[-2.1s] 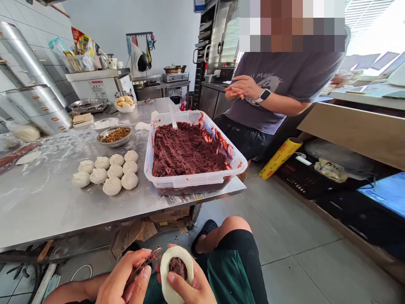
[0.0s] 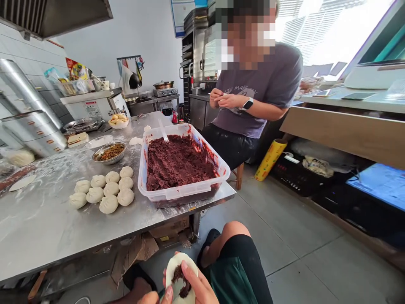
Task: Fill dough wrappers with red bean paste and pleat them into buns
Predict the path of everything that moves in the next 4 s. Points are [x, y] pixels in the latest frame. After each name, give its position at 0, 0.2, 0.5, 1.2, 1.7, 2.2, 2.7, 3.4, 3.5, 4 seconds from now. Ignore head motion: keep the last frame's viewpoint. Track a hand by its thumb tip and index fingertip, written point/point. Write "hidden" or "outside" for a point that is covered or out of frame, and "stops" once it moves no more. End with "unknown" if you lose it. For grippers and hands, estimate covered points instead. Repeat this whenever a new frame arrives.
dough wrapper pleated into a bun: [182, 279] [179, 285] outside outside outside outside outside outside stops
right hand: [185, 258]/[176, 255] [182, 262]/[174, 259] [161, 291]/[153, 289] outside outside outside outside outside outside outside

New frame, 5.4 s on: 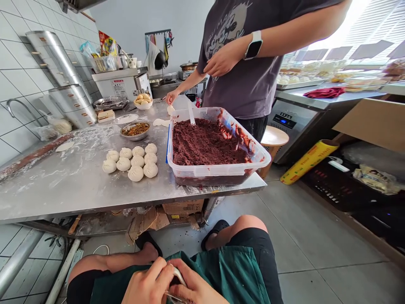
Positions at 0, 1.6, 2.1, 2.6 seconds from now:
right hand: [169, 289]/[166, 280] [181, 249]/[169, 270] [176, 250]/[170, 273] [180, 246]/[169, 270]

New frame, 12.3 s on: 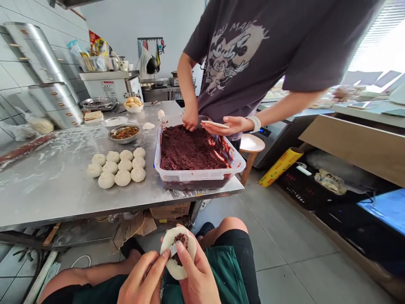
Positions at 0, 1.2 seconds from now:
round dough wrapper: [178, 253] [165, 262]
metal filling spatula: [170, 252] outside
left hand: [156, 269]/[168, 253] [158, 278]/[158, 256]
right hand: [180, 244]/[179, 228] [178, 243]/[165, 237]

